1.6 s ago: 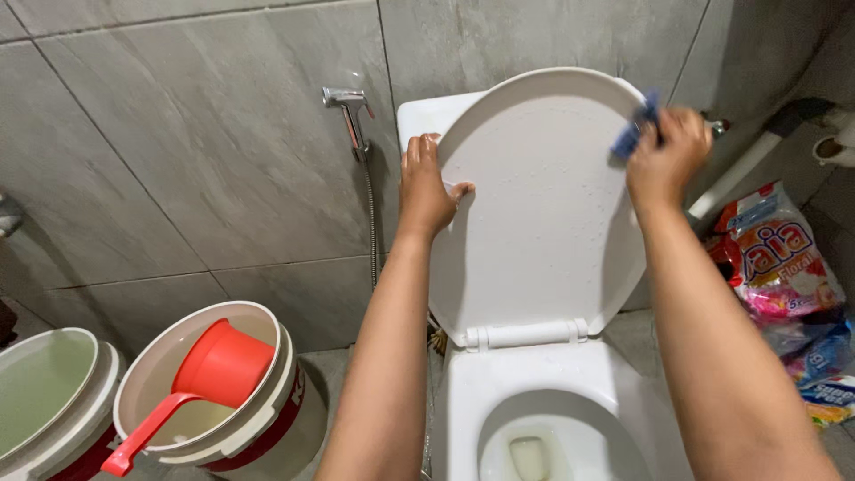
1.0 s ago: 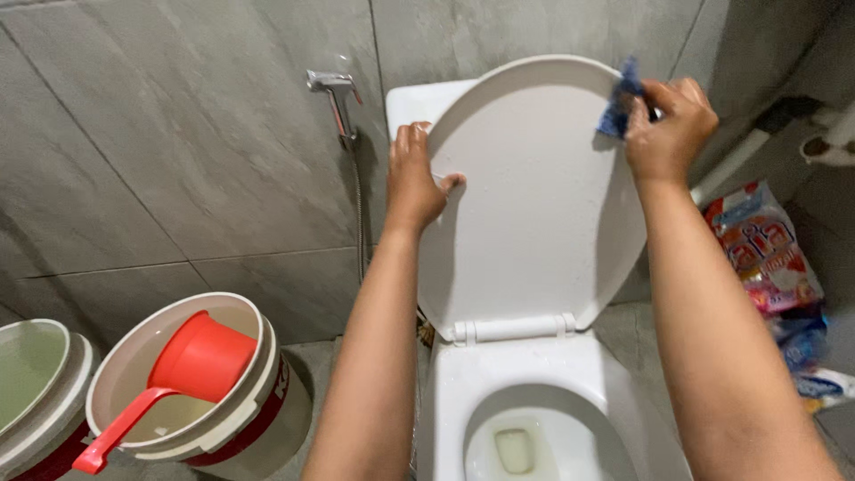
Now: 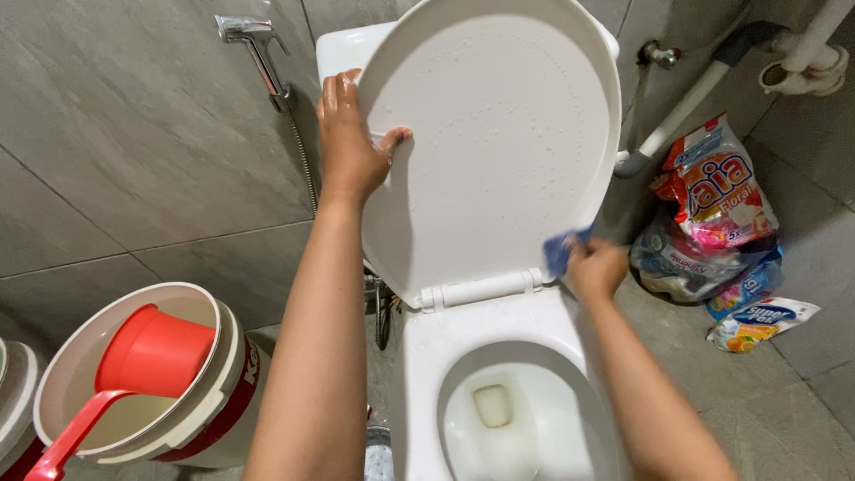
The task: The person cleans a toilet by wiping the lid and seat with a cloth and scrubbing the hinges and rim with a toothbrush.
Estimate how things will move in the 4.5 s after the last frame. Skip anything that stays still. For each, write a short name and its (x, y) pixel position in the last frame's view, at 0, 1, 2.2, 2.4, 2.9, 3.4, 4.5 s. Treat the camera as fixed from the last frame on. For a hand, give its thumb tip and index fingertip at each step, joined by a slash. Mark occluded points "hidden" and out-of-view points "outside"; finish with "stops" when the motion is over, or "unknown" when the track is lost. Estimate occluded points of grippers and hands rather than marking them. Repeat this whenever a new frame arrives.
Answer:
blue cleaning cloth: (565, 251) (561, 266) (594, 209) (565, 261) (619, 102) (602, 188) (616, 137)
right hand: (570, 243)/(577, 250) (556, 268)/(569, 272) (594, 210)/(613, 214) (559, 262)/(573, 274) (624, 109)/(632, 101) (601, 193)/(610, 198) (622, 152)/(623, 152)

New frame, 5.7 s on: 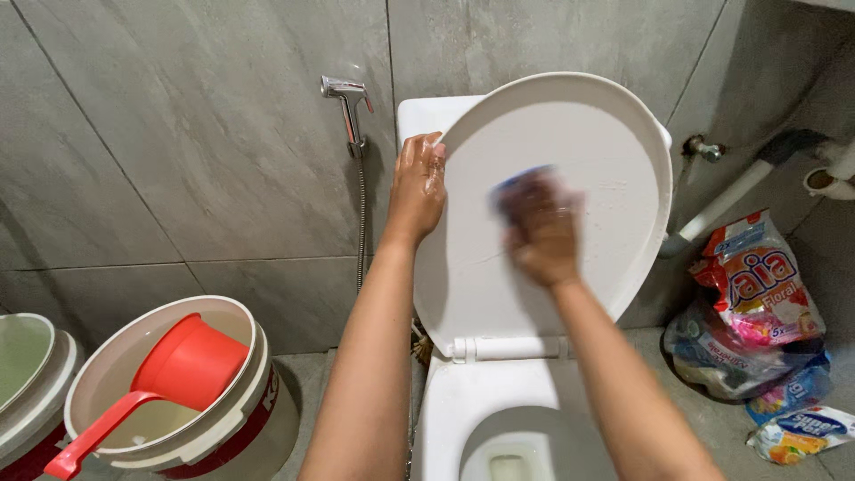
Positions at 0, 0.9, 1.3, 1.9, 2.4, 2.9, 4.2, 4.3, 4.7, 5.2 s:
blue cleaning cloth: (524, 191) (621, 210) (437, 259) (558, 337) (456, 341) (447, 335) (496, 340) (548, 340) (467, 346) (554, 354)
left hand: (440, 149)/(441, 137) (442, 158)/(437, 143) (444, 161)/(437, 141) (447, 181)/(434, 144) (434, 335)/(410, 298) (444, 362)/(439, 345) (453, 365)/(436, 346) (456, 365)/(448, 343) (464, 366)/(460, 335) (466, 367)/(470, 344)
right hand: (511, 229)/(511, 190) (576, 227)/(619, 199) (439, 289)/(444, 257) (567, 359)/(561, 340) (463, 358)/(458, 346) (454, 354)/(448, 337) (507, 341)/(497, 330) (554, 340)/(546, 333) (477, 359)/(469, 337) (559, 354)/(553, 336)

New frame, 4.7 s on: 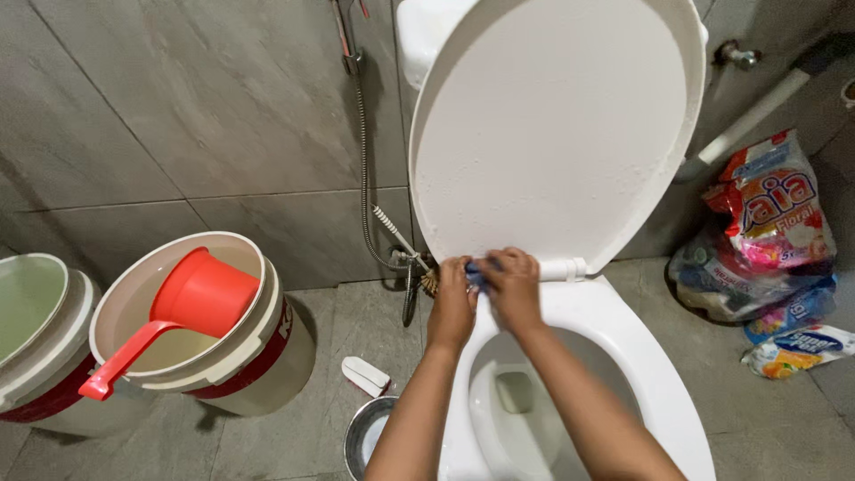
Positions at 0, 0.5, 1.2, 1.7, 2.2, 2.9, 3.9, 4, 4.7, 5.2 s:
blue cleaning cloth: (477, 273) (564, 278) (569, 273) (468, 285) (576, 269) (573, 267) (477, 274) (523, 274) (468, 277) (644, 179)
left hand: (474, 290)/(471, 261) (476, 292)/(480, 270) (469, 293)/(473, 270) (467, 294)/(470, 266) (466, 290)/(475, 266) (464, 283)/(451, 277) (456, 279)/(449, 264) (458, 279)/(450, 267) (452, 266)/(451, 267) (450, 272)/(450, 258)
right hand: (487, 286)/(479, 264) (570, 279)/(564, 261) (571, 270)/(567, 258) (484, 289)/(469, 273) (591, 272)/(581, 254) (586, 269)/(577, 256) (489, 275)/(483, 260) (537, 273)/(525, 259) (480, 277)/(470, 266) (656, 166)/(649, 165)

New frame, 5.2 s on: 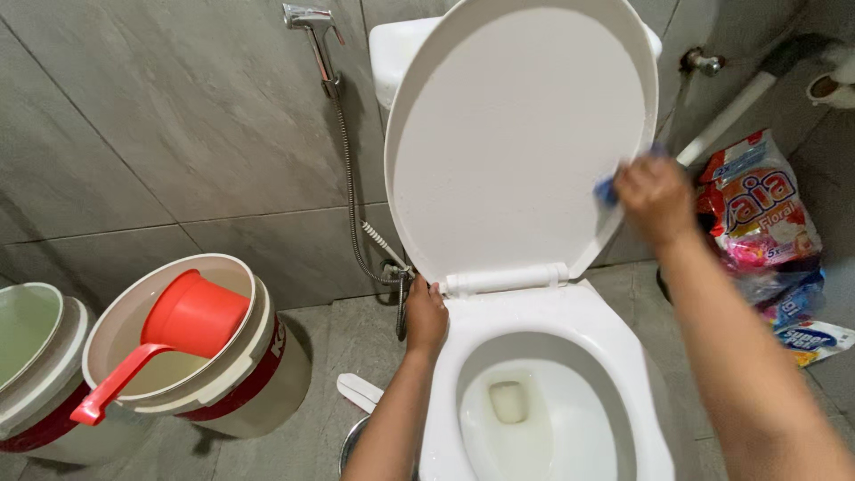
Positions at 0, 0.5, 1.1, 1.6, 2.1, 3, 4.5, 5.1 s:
blue cleaning cloth: (615, 187) (569, 266) (391, 292) (397, 441) hidden hidden (456, 304) (517, 243)
left hand: (432, 287)/(431, 273) (435, 287)/(434, 280) (396, 296)/(405, 291) (398, 440)/(399, 426) (409, 458)/(411, 455) outside (451, 326)/(450, 289) (474, 287)/(475, 281)
right hand: (625, 174)/(618, 173) (586, 257)/(575, 253) (402, 307)/(394, 292) (403, 447)/(406, 439) outside/(399, 452) outside/(393, 459) (453, 309)/(447, 291) (520, 251)/(509, 245)

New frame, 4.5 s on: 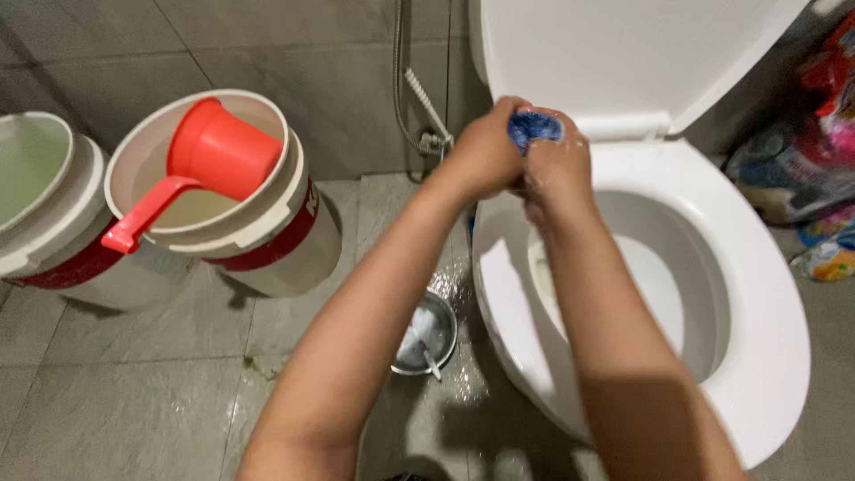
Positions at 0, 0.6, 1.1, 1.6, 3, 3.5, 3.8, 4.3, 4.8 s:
blue cleaning cloth: (533, 130) (605, 73) (520, 160) (510, 186) (561, 382) (511, 290) (545, 370) (552, 161) (659, 159)
left hand: (526, 154)/(527, 114) (546, 126)/(546, 122) (500, 157)/(502, 157) (488, 160)/(493, 157) (499, 244)/(503, 216) (505, 250)/(510, 225) (479, 227)/(486, 199) (504, 203)/(480, 177) (504, 183)/(488, 162)
right hand: (530, 135)/(524, 114) (606, 83)/(593, 76) (523, 191)/(527, 168) (517, 206)/(503, 186) (589, 424)/(538, 380) (510, 317)/(488, 287) (564, 402)/(521, 362) (534, 182)/(537, 158) (647, 180)/(651, 151)

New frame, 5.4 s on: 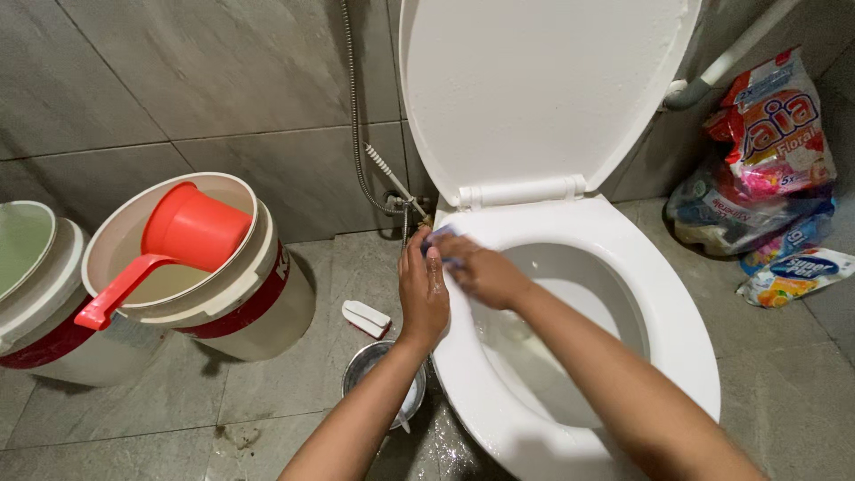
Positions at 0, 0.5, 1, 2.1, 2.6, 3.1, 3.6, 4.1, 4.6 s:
blue cleaning cloth: (444, 246) (507, 220) (593, 210) (567, 216) (476, 372) (441, 250) (456, 232) (653, 288) (648, 273)
left hand: (433, 250)/(427, 230) (432, 247)/(427, 229) (432, 246)/(424, 227) (427, 250)/(426, 230) (410, 256)/(412, 230) (402, 260)/(405, 232) (446, 249)/(442, 226) (458, 254)/(456, 236) (479, 265)/(469, 248)
right hand: (455, 271)/(440, 243) (502, 251)/(503, 217) (578, 235)/(586, 203) (554, 240)/(559, 207) (493, 403)/(469, 364) (444, 271)/(435, 248) (462, 260)/(454, 240) (646, 319)/(641, 276) (660, 311)/(636, 264)

